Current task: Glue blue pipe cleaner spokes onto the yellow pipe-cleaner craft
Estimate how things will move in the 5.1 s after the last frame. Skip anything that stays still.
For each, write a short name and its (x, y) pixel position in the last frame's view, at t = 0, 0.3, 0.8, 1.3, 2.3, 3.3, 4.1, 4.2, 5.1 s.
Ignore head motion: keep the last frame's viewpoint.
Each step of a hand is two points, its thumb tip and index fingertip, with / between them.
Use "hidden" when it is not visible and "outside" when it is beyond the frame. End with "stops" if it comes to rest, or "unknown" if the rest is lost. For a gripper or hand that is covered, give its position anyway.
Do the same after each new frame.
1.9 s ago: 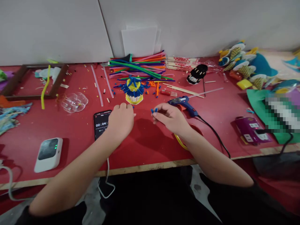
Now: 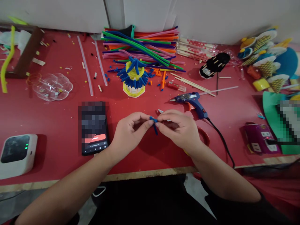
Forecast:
yellow and red handled scissors: (180, 128) (180, 128) (180, 128) (180, 128) (180, 128) (180, 128) (180, 128) (180, 128) (190, 135)
tiny blue pipe cleaner pieces: (156, 121) (159, 116) (157, 134) (160, 127) (160, 132) (156, 120) (148, 113) (150, 112) (155, 120)
short blue pipe cleaner: (154, 126) (144, 130) (145, 134) stops
left hand: (153, 121)/(151, 122) (142, 121)/(145, 118) (164, 132)/(156, 138) (165, 135)/(155, 138) (169, 140)/(160, 144) (163, 128)/(158, 132) (152, 119)/(149, 125) (154, 119)/(150, 123) (156, 127)/(156, 127)
right hand: (156, 123)/(156, 124) (159, 119)/(158, 118) (165, 130)/(154, 136) (160, 134)/(158, 122) (161, 148)/(160, 128) (160, 127)/(155, 129) (175, 119)/(174, 125) (177, 114)/(177, 124) (185, 142)/(199, 145)

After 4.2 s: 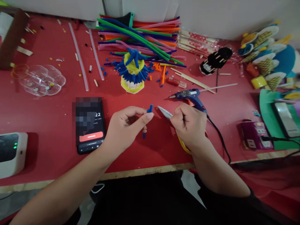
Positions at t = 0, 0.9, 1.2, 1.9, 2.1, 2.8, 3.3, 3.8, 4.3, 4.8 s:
yellow and red handled scissors: (179, 124) (190, 132) (193, 141) (185, 141) (184, 141) (176, 125) (175, 122) stops
tiny blue pipe cleaner pieces: (150, 109) (155, 118) (158, 121) (157, 124) (156, 123) (139, 103) (140, 105) (155, 120) (156, 120) (156, 123)
short blue pipe cleaner: (144, 131) (144, 131) (144, 131) (144, 131) (144, 131) (144, 131) (144, 131) (160, 117) (159, 117) (167, 117)
left hand: (154, 116)/(150, 120) (156, 125)/(156, 124) (160, 128)/(159, 127) (158, 131)/(159, 131) (158, 129)/(157, 131) (145, 106)/(139, 106) (147, 107)/(143, 109) (165, 124)/(158, 125) (165, 125)/(158, 128) (166, 126)/(163, 128)
right hand: (177, 111)/(177, 122) (184, 139)/(198, 143) (191, 151)/(198, 150) (178, 153)/(196, 149) (174, 151)/(193, 152) (167, 131)/(170, 127) (141, 140)/(144, 122) (152, 134)/(161, 105) (150, 132)/(153, 114) (155, 127)/(150, 121)

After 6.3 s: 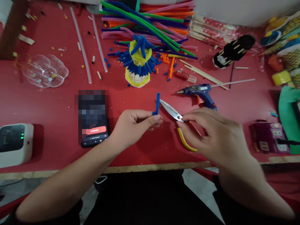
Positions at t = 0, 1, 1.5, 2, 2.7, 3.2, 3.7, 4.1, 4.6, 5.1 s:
yellow and red handled scissors: (180, 119) (203, 145) (203, 144) (203, 144) (196, 143) (181, 132) (180, 134) (180, 134) (180, 134) (179, 131)
tiny blue pipe cleaner pieces: (155, 113) (162, 123) (161, 123) (162, 125) (159, 124) (151, 108) (151, 107) (152, 109) (157, 114) (152, 108)
short blue pipe cleaner: (158, 104) (168, 114) (168, 114) (170, 117) (165, 116) (168, 107) (167, 107) (165, 115) (162, 113) (157, 105)
left hand: (162, 118)/(163, 122) (170, 131)/(167, 135) (165, 129)/(165, 135) (165, 131)/(165, 138) (161, 129)/(162, 138) (160, 111)/(159, 113) (159, 110)/(158, 113) (163, 112)/(159, 115) (169, 118)/(163, 123) (159, 110)/(159, 117)
right hand: (182, 122)/(180, 122) (201, 160)/(216, 158) (198, 162)/(216, 156) (195, 159)/(217, 155) (190, 153)/(207, 156) (194, 140)/(188, 129) (163, 112)/(164, 102) (160, 124)/(161, 111) (157, 126)/(159, 113) (193, 135)/(190, 135)

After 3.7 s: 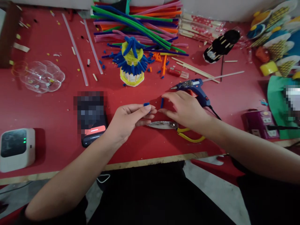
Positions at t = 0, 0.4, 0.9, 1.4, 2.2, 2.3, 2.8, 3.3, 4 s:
yellow and red handled scissors: (176, 126) (176, 126) (176, 126) (176, 126) (187, 123) (187, 125) (188, 126) (185, 125) (188, 121)
tiny blue pipe cleaner pieces: (147, 104) (148, 105) (152, 110) (147, 105) (150, 108) (150, 108) (152, 112) (151, 109) (141, 101)
short blue pipe cleaner: (162, 103) (158, 109) (155, 108) (151, 101) (154, 104) (154, 104) (157, 108) (159, 103) (163, 95)
left hand: (154, 106)/(153, 109) (157, 108)/(154, 111) (163, 113)/(159, 118) (154, 107)/(154, 113) (154, 111)/(154, 117) (154, 112)/(155, 119) (155, 116)/(156, 123) (155, 113)/(156, 118) (150, 102)/(149, 107)
right hand: (160, 109)/(160, 99) (156, 120)/(156, 107) (153, 121)/(154, 108) (189, 128)/(187, 129) (182, 135)/(198, 134) (182, 136)/(199, 135) (184, 137)/(198, 135) (179, 131)/(195, 134) (197, 117)/(193, 120)

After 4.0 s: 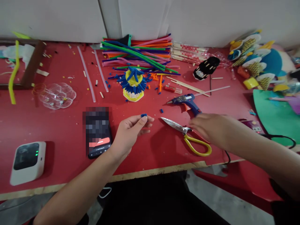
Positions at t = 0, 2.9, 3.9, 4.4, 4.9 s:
tiny blue pipe cleaner pieces: (143, 116) (142, 117) (136, 113) (140, 115) (134, 111)
long blue pipe cleaner: hidden hidden (160, 153) (152, 162) (138, 160)
left hand: (150, 117)/(150, 120) (150, 117)/(148, 122) (145, 115)/(144, 115) (148, 116)/(147, 122) (143, 112)/(141, 118)

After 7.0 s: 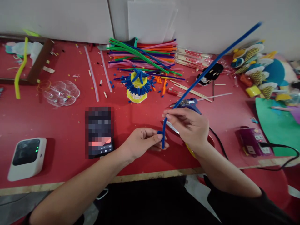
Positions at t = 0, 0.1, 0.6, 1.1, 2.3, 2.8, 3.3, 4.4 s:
tiny blue pipe cleaner pieces: (160, 133) (159, 132) (156, 128) (157, 128) (158, 130) (158, 130) (155, 127) (158, 129)
long blue pipe cleaner: (202, 74) (188, 88) (172, 97) (164, 97) (172, 99) (166, 105) (163, 101) (158, 100)
left hand: (169, 136)/(166, 143) (168, 135)/(164, 143) (165, 130)/(163, 136) (166, 131)/(165, 136) (167, 131)/(166, 137) (167, 132)/(165, 138) (165, 130)/(162, 135) (166, 131)/(168, 138)
right hand: (166, 116)/(165, 114) (166, 118)/(166, 110) (161, 130)/(153, 127) (162, 131)/(153, 128) (161, 134)/(158, 120) (159, 135)/(153, 121) (158, 135)/(150, 126) (158, 135)/(151, 126)

